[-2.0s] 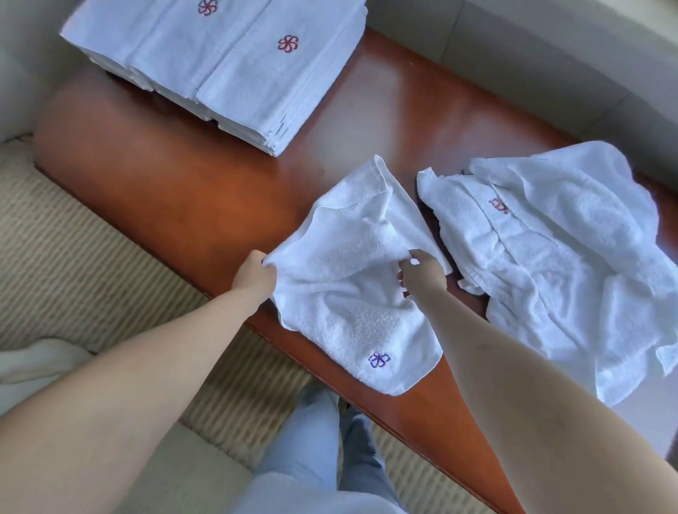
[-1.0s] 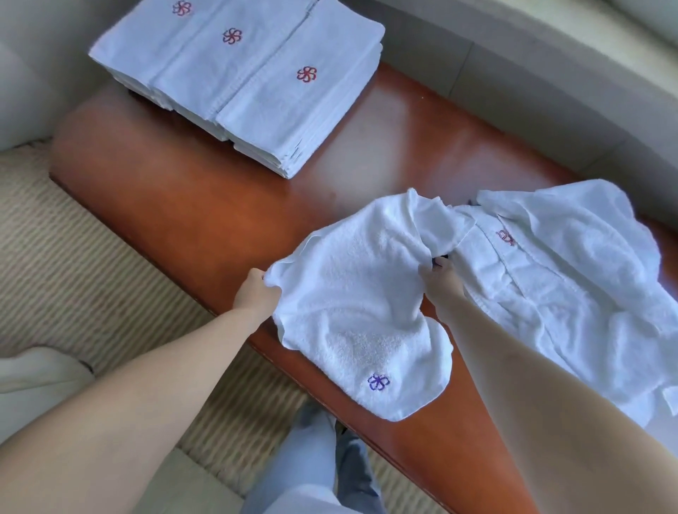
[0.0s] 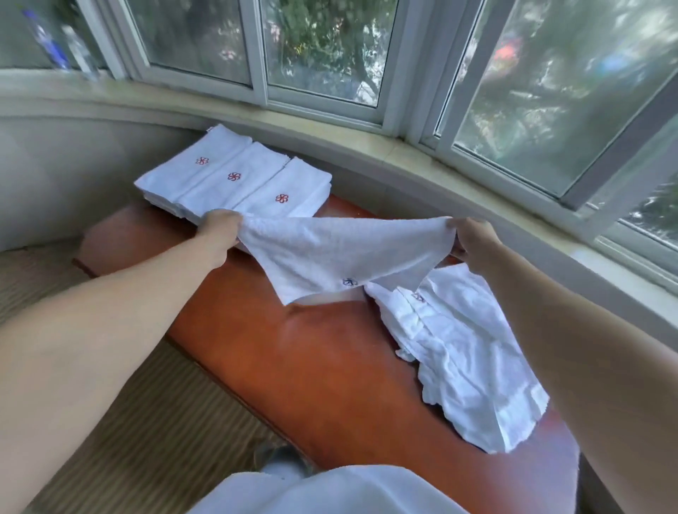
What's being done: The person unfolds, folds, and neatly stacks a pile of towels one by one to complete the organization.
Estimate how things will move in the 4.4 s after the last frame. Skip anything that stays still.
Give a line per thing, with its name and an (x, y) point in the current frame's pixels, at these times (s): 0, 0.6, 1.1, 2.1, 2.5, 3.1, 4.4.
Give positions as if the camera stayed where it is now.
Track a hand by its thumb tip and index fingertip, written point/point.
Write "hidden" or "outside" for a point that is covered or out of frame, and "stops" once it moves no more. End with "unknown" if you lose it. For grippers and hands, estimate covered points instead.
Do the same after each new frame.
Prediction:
white towel with purple flower: (344, 252) (369, 267) (367, 265) (320, 327) stops
left hand: (240, 219)/(240, 218) (252, 195)/(266, 187) (264, 215)/(262, 214) (257, 322)/(255, 313) (238, 366)/(235, 364) (238, 377)/(233, 377) (232, 358)/(232, 351)
right hand: (447, 228)/(446, 229) (493, 221)/(484, 208) (485, 248)/(483, 244) (378, 347)/(380, 340) (383, 394)/(393, 385) (385, 394)/(390, 394) (385, 392)/(395, 383)

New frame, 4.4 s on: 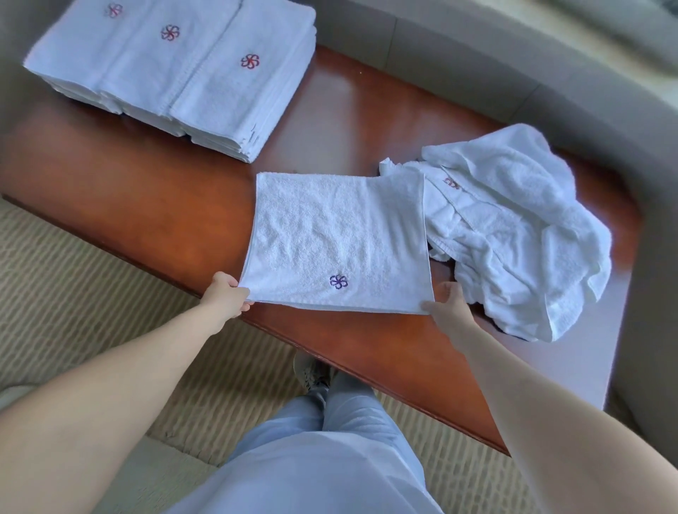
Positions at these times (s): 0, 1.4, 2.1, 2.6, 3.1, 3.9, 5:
white towel with purple flower: (339, 244) (339, 246) (336, 261) (337, 264) (340, 264) (332, 269) (355, 269)
left hand: (241, 292)/(238, 284) (246, 184)/(247, 180) (250, 278)/(240, 282) (258, 287)/(250, 296) (326, 263)/(326, 239) (319, 271)/(312, 240) (406, 234)/(411, 239)
right hand: (425, 304)/(434, 292) (441, 204)/(427, 202) (419, 290)/(416, 294) (424, 300)/(418, 294) (360, 260)/(364, 237) (372, 270)/(380, 243) (409, 286)/(415, 285)

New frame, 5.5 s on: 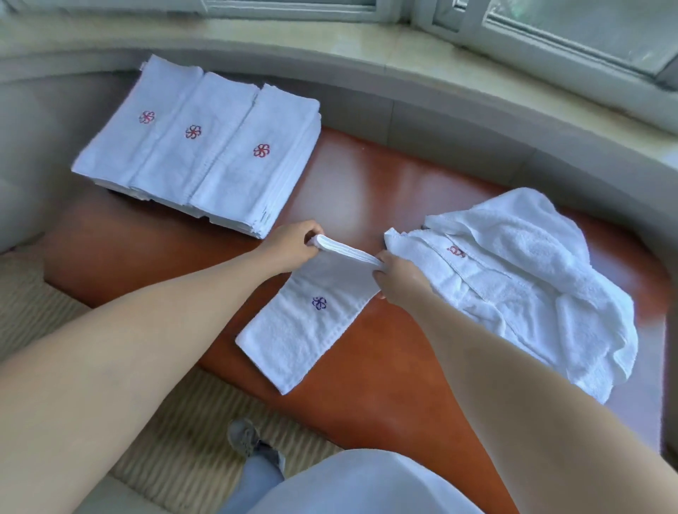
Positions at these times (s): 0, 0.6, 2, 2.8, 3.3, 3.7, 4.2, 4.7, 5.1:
white towel with purple flower: (312, 311) (200, 271) (83, 113) (158, 139) (175, 158) (173, 155) (163, 137) (136, 121) (137, 119)
left hand: (320, 247)/(320, 243) (70, 223)/(64, 215) outside (100, 24)/(100, 16) (137, 47)/(143, 43) (142, 87)/(155, 76) (95, 148)/(121, 123) (73, 183)/(100, 166) (93, 260)/(131, 234)
right hand: (384, 273)/(379, 273) (157, 224)/(152, 230) outside (132, 32)/(134, 40) (173, 58)/(178, 59) (160, 102)/(168, 82) (124, 148)/(139, 127) (92, 193)/(118, 176) (127, 276)/(163, 249)

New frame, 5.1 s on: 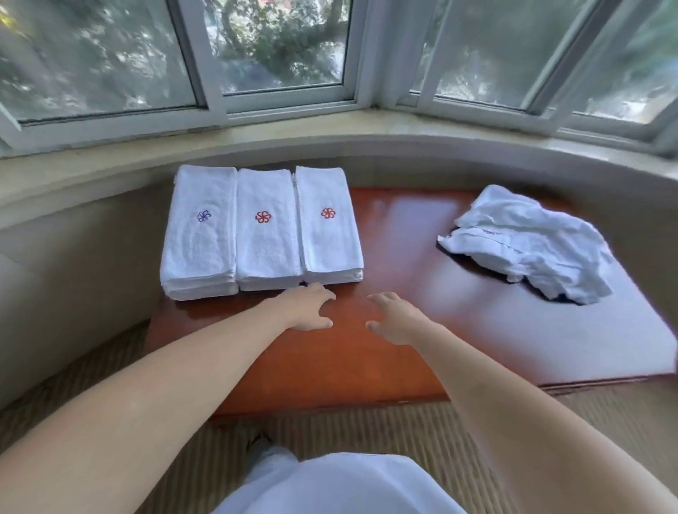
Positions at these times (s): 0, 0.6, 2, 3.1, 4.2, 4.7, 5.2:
white towel with purple flower: (551, 231) (551, 231) (551, 231) (552, 236) (467, 308) (465, 313) (491, 293)
left hand: (333, 323)/(334, 295) (511, 340)/(514, 312) (582, 244)/(564, 242) (547, 230)/(545, 240) (463, 339)/(462, 346) (456, 341)/(442, 346) (513, 273)/(503, 284)
right hand: (367, 323)/(370, 294) (545, 359)/(552, 333) (602, 238)/(598, 232) (559, 245)/(555, 247) (516, 309)/(512, 304) (513, 307)/(516, 312) (516, 292)/(506, 292)

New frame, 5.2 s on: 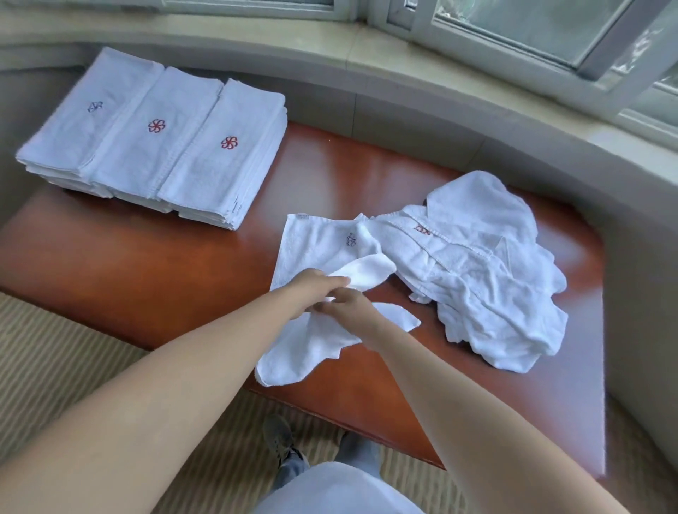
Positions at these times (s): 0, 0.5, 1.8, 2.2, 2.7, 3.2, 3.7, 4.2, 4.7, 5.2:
white towel with purple flower: (334, 297) (327, 304) (310, 312) (303, 301) (299, 300) (300, 313) (296, 309) (311, 310) (326, 305) (337, 264)
left hand: (345, 281)/(336, 290) (363, 283)/(372, 283) (242, 316)/(225, 312) (218, 307)/(219, 303) (206, 296)/(208, 292) (215, 301)/(218, 299) (213, 303)/(217, 301) (222, 290)/(230, 287) (233, 301)/(236, 300) (220, 201)/(225, 203)
right hand: (317, 304)/(313, 299) (355, 303)/(358, 277) (360, 332)/(370, 332) (377, 251)/(384, 263) (354, 353)/(355, 358) (345, 322)/(348, 329) (322, 316)/(324, 321) (392, 326)/(397, 322) (394, 312)/(395, 306) (439, 206)/(437, 201)

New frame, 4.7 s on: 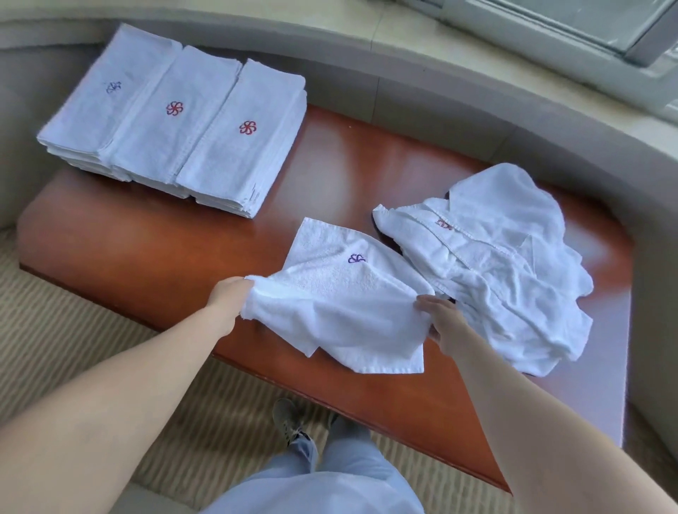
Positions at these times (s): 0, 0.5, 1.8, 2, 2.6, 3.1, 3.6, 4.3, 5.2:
white towel with purple flower: (344, 300) (359, 260) (331, 341) (325, 365) (315, 296) (318, 290) (316, 292) (315, 291) (315, 336)
left hand: (250, 291)/(253, 290) (242, 192)/(246, 193) (178, 321)/(184, 312) (167, 281)/(174, 265) (247, 327)/(238, 310) (237, 359)/(226, 354) (231, 364)/(231, 362) (228, 349)/(230, 339) (218, 384)/(217, 384)
right hand: (413, 310)/(415, 303) (470, 203)/(468, 198) (510, 321)/(494, 313) (508, 284)/(506, 280) (393, 343)/(391, 329) (400, 352)/(407, 350) (399, 355)/(404, 357) (406, 347)/(405, 335) (421, 384)/(417, 379)

